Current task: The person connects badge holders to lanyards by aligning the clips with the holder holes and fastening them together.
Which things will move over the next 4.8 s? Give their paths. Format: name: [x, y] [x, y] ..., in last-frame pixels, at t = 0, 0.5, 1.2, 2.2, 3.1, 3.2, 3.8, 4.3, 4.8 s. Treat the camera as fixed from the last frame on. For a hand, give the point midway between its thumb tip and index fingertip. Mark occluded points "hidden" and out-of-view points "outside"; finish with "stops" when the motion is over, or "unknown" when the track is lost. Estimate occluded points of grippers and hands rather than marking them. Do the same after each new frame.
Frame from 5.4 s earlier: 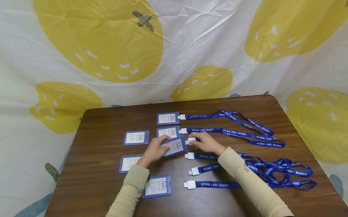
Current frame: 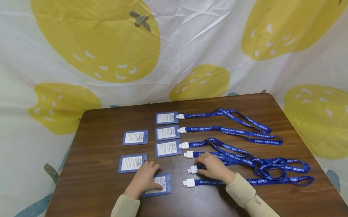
blue badge holder: [157, 185] [157, 185] [157, 184] [160, 179] [166, 170] [166, 167] [167, 154] [169, 152] [170, 150]
blue lanyard with white clip: [233, 157] [233, 157] [232, 157] [233, 157] [233, 157] [233, 157] [237, 157] [240, 158] [242, 159]
left hand: [160, 174] [160, 177] [160, 177] [162, 168] [165, 159] [165, 157] [167, 144] [168, 141] [170, 140]
right hand: [191, 163] [189, 165] [187, 151] [187, 154] [187, 152] [186, 152] [185, 147] [184, 142] [184, 142]

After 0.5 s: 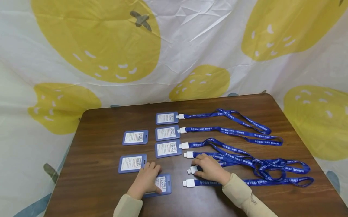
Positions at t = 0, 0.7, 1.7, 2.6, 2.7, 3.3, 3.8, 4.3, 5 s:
blue badge holder: [157, 185] [156, 184] [160, 179] [165, 170] [166, 167] [167, 154] [169, 152] stops
blue lanyard with white clip: [233, 157] [232, 157] [233, 157] [233, 157] [233, 157] [237, 158] [240, 159] [242, 160] [244, 160]
left hand: [160, 178] [159, 178] [162, 168] [164, 159] [165, 157] [166, 144] [168, 141] stops
right hand: [189, 165] [187, 151] [187, 154] [187, 153] [186, 152] [185, 147] [184, 142] stops

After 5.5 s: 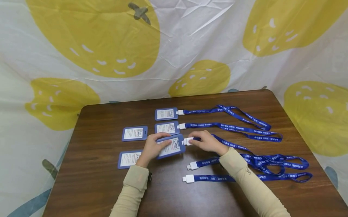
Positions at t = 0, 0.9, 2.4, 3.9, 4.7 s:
blue badge holder: [170, 146] [171, 147] [176, 151] [163, 147] [165, 160]
blue lanyard with white clip: [243, 156] [243, 154] [234, 154] [231, 138] [239, 144]
left hand: [169, 136] [169, 136] [177, 137] [161, 136] [165, 149]
right hand: [184, 138] [183, 139] [175, 139] [219, 140] [232, 144]

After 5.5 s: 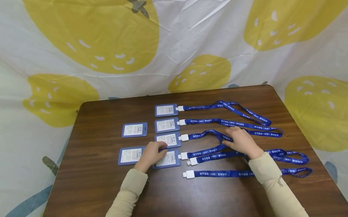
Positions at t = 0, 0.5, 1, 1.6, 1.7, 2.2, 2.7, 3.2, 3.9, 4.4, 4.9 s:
blue badge holder: [132, 155] [132, 155] [132, 155] [132, 155] [132, 155] [132, 156] [133, 157] [134, 157] [151, 143] [162, 140] [166, 140]
blue lanyard with white clip: [234, 154] [234, 154] [234, 154] [240, 153] [240, 154] [238, 153] [238, 153] [240, 151] [244, 153] stops
left hand: [165, 145] [155, 142] [140, 144] [136, 149] [135, 150] [134, 151] [133, 152] [133, 149] [146, 136] [158, 133] [162, 133]
right hand: [217, 136] [201, 143] [189, 155] [187, 157] [186, 158] [187, 158] [187, 147] [187, 138] [186, 135] [184, 137] [182, 138]

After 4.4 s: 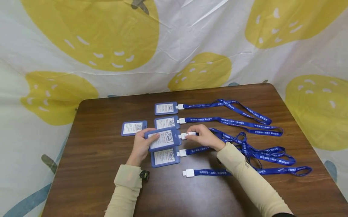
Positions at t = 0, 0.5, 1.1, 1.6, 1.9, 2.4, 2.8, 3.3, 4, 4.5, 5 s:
blue badge holder: [162, 139] [166, 138] [168, 139] [170, 139] [168, 142] [150, 153] [125, 153] [122, 153] [124, 155] stops
blue lanyard with white clip: [246, 151] [246, 151] [246, 151] [246, 151] [247, 152] [240, 148] [218, 148] [213, 145] [215, 147] stops
blue lanyard with white clip: [259, 171] [259, 171] [259, 171] [259, 171] [259, 171] [259, 171] [259, 171] [259, 171] [259, 171] [259, 171] [249, 175]
left hand: [157, 131] [162, 131] [163, 132] [165, 132] [163, 134] [147, 144] [124, 143] [114, 141] [127, 126] [133, 125] [139, 125]
right hand: [184, 136] [182, 137] [182, 137] [183, 137] [181, 141] [190, 150] [197, 148] [205, 139] [197, 149] [191, 167] [187, 170]

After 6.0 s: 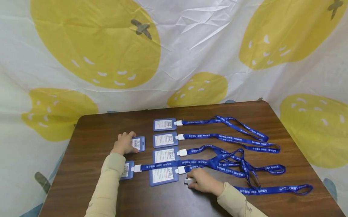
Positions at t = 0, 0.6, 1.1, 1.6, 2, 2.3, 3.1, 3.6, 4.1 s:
blue badge holder: [133, 145] [133, 144] [135, 144] [140, 141] [147, 142] [151, 141] [154, 140] [156, 139] hidden
blue lanyard with white clip: [249, 191] [252, 188] [256, 188] [262, 194] [263, 194] [261, 194] [264, 195] [265, 195] hidden
left hand: [137, 141] [134, 137] [134, 136] [137, 133] [143, 133] [147, 132] [150, 131] [151, 130] unknown
right hand: [184, 178] [183, 160] [181, 150] [177, 143] [173, 140] [170, 140] stops

